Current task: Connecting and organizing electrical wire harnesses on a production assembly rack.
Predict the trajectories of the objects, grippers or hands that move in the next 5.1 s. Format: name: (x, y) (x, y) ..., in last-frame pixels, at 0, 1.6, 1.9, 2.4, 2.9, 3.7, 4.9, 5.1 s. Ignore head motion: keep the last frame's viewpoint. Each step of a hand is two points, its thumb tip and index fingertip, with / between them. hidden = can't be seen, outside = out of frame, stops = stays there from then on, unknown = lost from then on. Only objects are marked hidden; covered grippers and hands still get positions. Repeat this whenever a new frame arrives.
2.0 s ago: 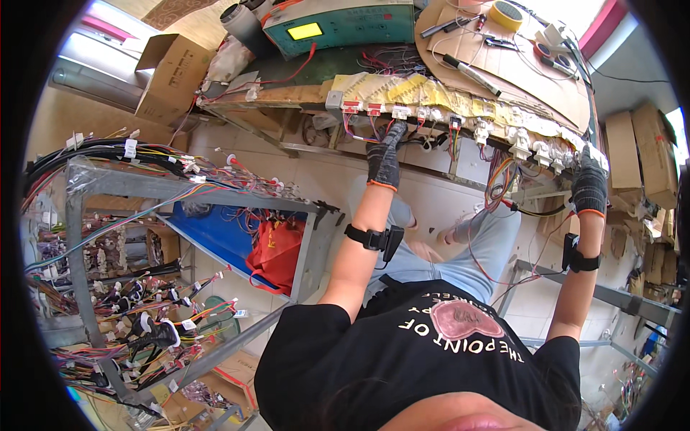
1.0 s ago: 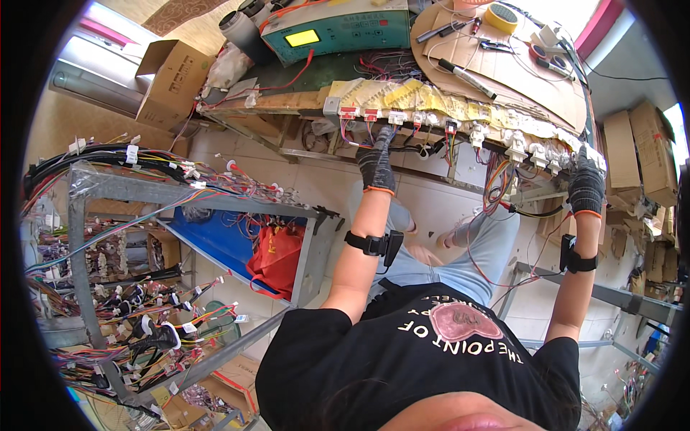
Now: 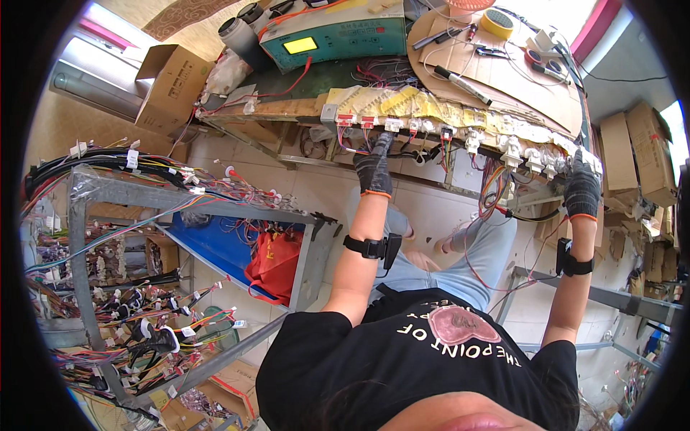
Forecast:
left hand: (386, 135)/(384, 132) (390, 131)/(393, 128) (388, 129)/(390, 126) (354, 139)/(365, 132) (370, 136)/(372, 136) (368, 137)/(373, 137) (373, 137)/(370, 127) (372, 136)/(374, 132)
right hand: (576, 175)/(582, 149) (569, 169)/(582, 147) (498, 214)/(503, 192) (400, 163)/(392, 158) (385, 143)/(380, 144) stops

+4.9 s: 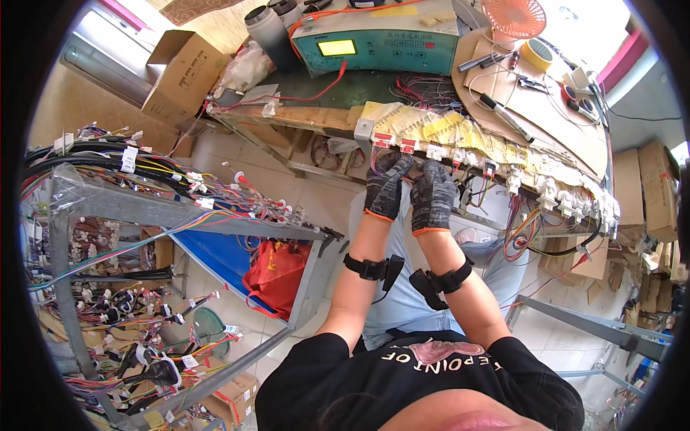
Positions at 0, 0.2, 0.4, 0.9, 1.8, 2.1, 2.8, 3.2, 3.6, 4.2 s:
left hand: (405, 160)/(402, 148) (405, 159)/(407, 155) (405, 157)/(409, 156) (407, 155)/(409, 154) (376, 148)/(379, 145) (371, 147)/(375, 142) (371, 142)/(377, 136) (369, 144)/(381, 135) (387, 150)/(410, 140) (367, 154)/(401, 140)

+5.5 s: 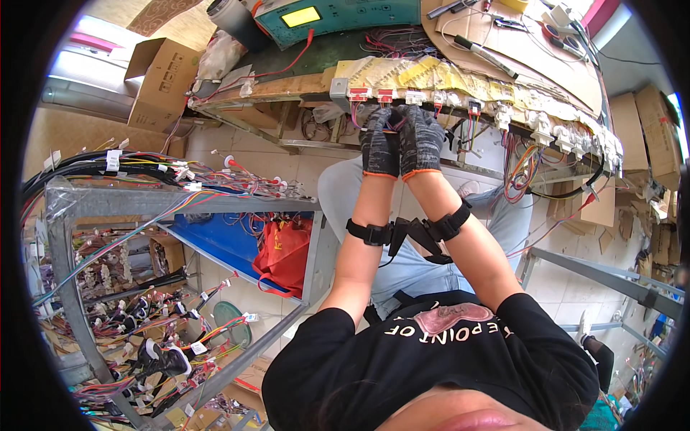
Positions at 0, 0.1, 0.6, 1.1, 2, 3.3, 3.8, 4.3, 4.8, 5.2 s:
multicolored wire harness with connectors: (396, 129) (395, 128) (397, 129) (397, 126) (396, 129) (407, 132) (407, 136) (406, 135) (410, 132) (409, 130)
left hand: (384, 110)/(392, 109) (384, 111)/(388, 109) (380, 109)/(381, 104) (387, 110)/(390, 106) (385, 106)/(379, 97) (400, 117)/(404, 110) (410, 126)/(414, 118) (405, 148)/(411, 145) (405, 123)/(398, 116) (410, 116)/(404, 120)
right hand: (407, 110)/(397, 110) (406, 110)/(397, 110) (408, 109)/(398, 109) (405, 111)/(398, 111) (394, 117)/(395, 117) (607, 167)/(602, 169) (610, 168)/(605, 168) stops

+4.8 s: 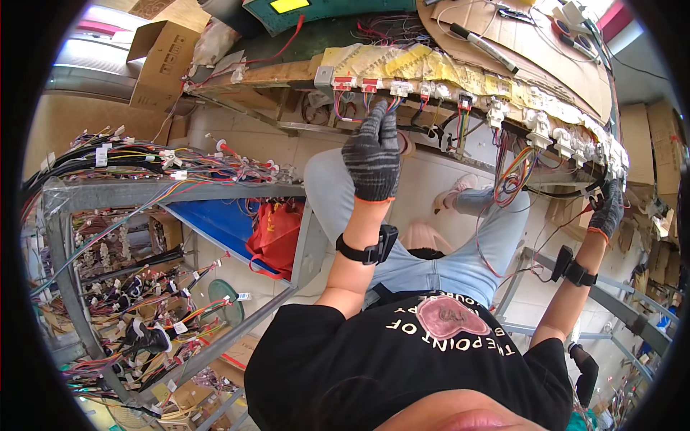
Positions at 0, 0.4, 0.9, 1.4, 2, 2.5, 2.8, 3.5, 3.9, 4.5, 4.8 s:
left hand: (389, 115)/(383, 107) (397, 107)/(392, 111) (396, 104)/(401, 112) (392, 104)/(397, 116) (397, 103)/(398, 113) (399, 102)/(397, 103) (405, 102)/(401, 105) (412, 101)/(410, 104) (408, 104)/(409, 109) (400, 100)/(404, 106) (404, 100)/(409, 104)

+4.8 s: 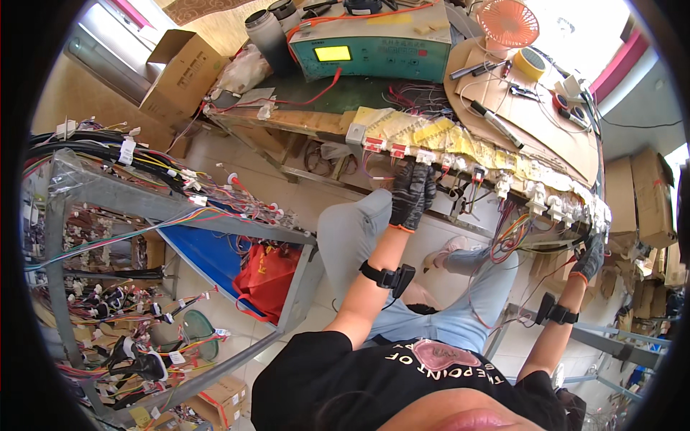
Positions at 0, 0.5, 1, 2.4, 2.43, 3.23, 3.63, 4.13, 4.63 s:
multicolored wire harness with connectors: (418, 182) (409, 187) stops
left hand: (422, 166)/(426, 171) (362, 189)/(351, 181) (370, 179)/(373, 168) (395, 178)/(402, 169) (395, 178)/(402, 169) (394, 176)/(396, 166) unknown
right hand: (599, 233)/(592, 233) (588, 255)/(600, 261) (426, 218)/(421, 209) (409, 194)/(410, 174) (409, 192)/(410, 174) (408, 196)/(412, 174) (413, 187)/(411, 175) (410, 196)/(411, 173) (412, 199)/(412, 177)

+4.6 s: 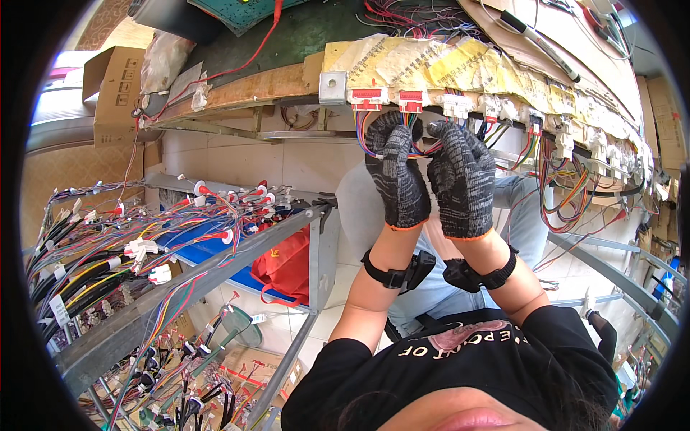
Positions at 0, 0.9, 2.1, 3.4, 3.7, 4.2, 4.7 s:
multicolored wire harness with connectors: (428, 153) (428, 153) (427, 147) (428, 137) stops
left hand: (392, 135)/(397, 121) (395, 132)/(401, 122) (408, 123)/(407, 116) (411, 110)/(413, 107) (411, 108)/(414, 106) (414, 113)/(420, 113) (400, 114)/(408, 111)
right hand: (437, 162)/(433, 131) (436, 160)/(433, 130) (439, 153)/(435, 127) (441, 134)/(432, 117) (444, 122)/(434, 112) (450, 116)/(438, 114) (450, 115)/(437, 116)

